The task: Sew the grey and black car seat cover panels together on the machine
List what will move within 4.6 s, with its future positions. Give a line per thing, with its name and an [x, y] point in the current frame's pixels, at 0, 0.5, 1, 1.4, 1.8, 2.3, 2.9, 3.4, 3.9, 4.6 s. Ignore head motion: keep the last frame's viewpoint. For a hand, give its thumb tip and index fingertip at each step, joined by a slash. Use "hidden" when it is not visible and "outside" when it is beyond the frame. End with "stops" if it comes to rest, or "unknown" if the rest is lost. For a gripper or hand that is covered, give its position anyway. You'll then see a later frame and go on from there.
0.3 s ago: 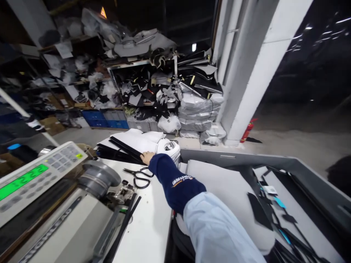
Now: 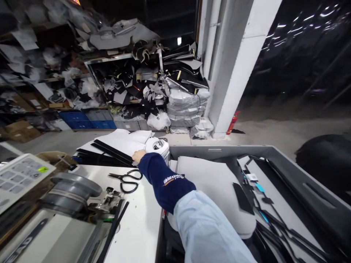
long grey panel with black edge strip: [121, 146] outside hidden hidden hidden hidden hidden hidden hidden hidden

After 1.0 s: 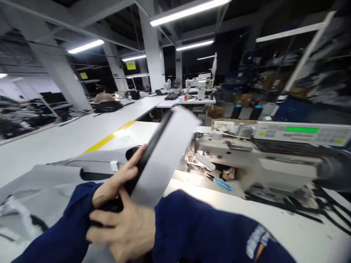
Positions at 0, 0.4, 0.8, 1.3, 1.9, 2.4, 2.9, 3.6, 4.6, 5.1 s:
grey and black car seat cover: [49, 197] [49, 197] [69, 190] [86, 196] [80, 188] [86, 187] [112, 170] [124, 170] [133, 164] [137, 163]
long grey panel with black edge strip: [162, 157] [112, 202] [120, 207] [88, 171] [125, 214] [135, 227] [148, 222] [156, 215] [164, 210] [172, 208]
left hand: [138, 166]/[143, 148] [106, 192]/[108, 176] [110, 205]/[119, 189] [66, 187]/[71, 172] [109, 215]/[118, 200] [162, 182]/[165, 174] [176, 173]/[177, 173] [178, 168]/[178, 168] [183, 168]/[181, 168] unknown
right hand: [112, 247]/outside [147, 193]/[140, 190] [144, 198]/[145, 188] [143, 176]/[149, 166] [155, 176]/[154, 167] [164, 180]/[165, 184] [177, 177]/[175, 170] [177, 203]/[174, 198] [184, 197]/[174, 183] [191, 198]/[181, 184]

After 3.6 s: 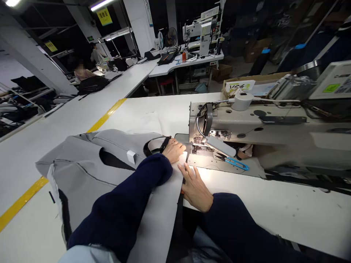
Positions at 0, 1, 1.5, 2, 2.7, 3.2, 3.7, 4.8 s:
grey and black car seat cover: [104, 175] [111, 170] [117, 168] [114, 170] [112, 174] [110, 163] [117, 168] [125, 166]
long grey panel with black edge strip: [162, 208] [170, 202] [179, 198] [177, 198] [179, 208] [168, 198] [181, 198] [182, 201]
right hand: [184, 192]/[180, 187] [192, 186]/[178, 172] [200, 185]/[186, 170] [199, 184]/[192, 181] [194, 182]/[189, 184] [191, 181]/[189, 169] unknown

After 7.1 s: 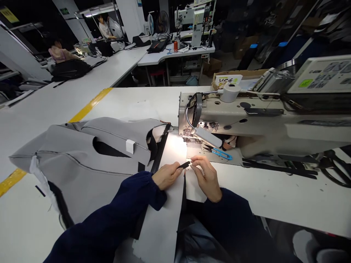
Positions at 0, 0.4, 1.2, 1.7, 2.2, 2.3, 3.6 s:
grey and black car seat cover: [90, 168] [90, 168] [90, 168] [90, 168] [97, 167] [97, 166] [100, 163]
long grey panel with black edge strip: [167, 199] [167, 199] [167, 199] [168, 192] [164, 193] [164, 193] [168, 188]
short black elastic strap: [185, 165] [185, 167] [185, 167] [183, 158] [183, 143] hidden hidden
left hand: [181, 169]/[179, 174] [181, 169]/[178, 176] [183, 167]/[181, 173] [180, 157]/[179, 160] [179, 142]/[178, 146] [179, 140]/[178, 143] [188, 148]/[185, 140]
right hand: [195, 166]/[192, 167] [187, 169]/[186, 165] [188, 168]/[188, 171] [192, 169]/[186, 164] [181, 175]/[171, 163] [181, 174]/[172, 163] [190, 175]/[185, 181]

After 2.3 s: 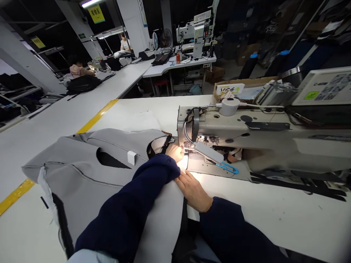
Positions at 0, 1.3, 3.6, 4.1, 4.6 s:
grey and black car seat cover: [99, 179] [101, 176] [108, 171] [118, 156] [122, 157]
long grey panel with black edge strip: [165, 210] [168, 205] [172, 171] [172, 157] [171, 158]
left hand: [181, 151]/[180, 154] [190, 160]/[187, 152] [184, 187]/[185, 169] [185, 173]/[186, 160] [178, 190]/[187, 181]
right hand: [183, 189]/[173, 176] [192, 192]/[186, 197] unknown

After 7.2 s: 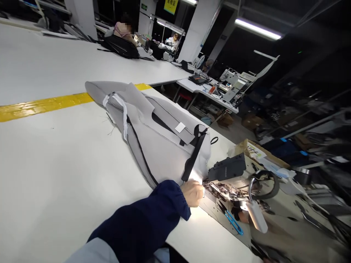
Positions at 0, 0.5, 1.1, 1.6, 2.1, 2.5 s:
grey and black car seat cover: [154, 135] [147, 130] stops
short black elastic strap: hidden hidden outside [215, 239] [217, 239] [213, 232]
left hand: [200, 200]/[197, 199] [200, 196]/[197, 197] [224, 216]/[218, 220] [226, 226]/[213, 222] [227, 224]/[217, 230] [225, 229]/[214, 227]

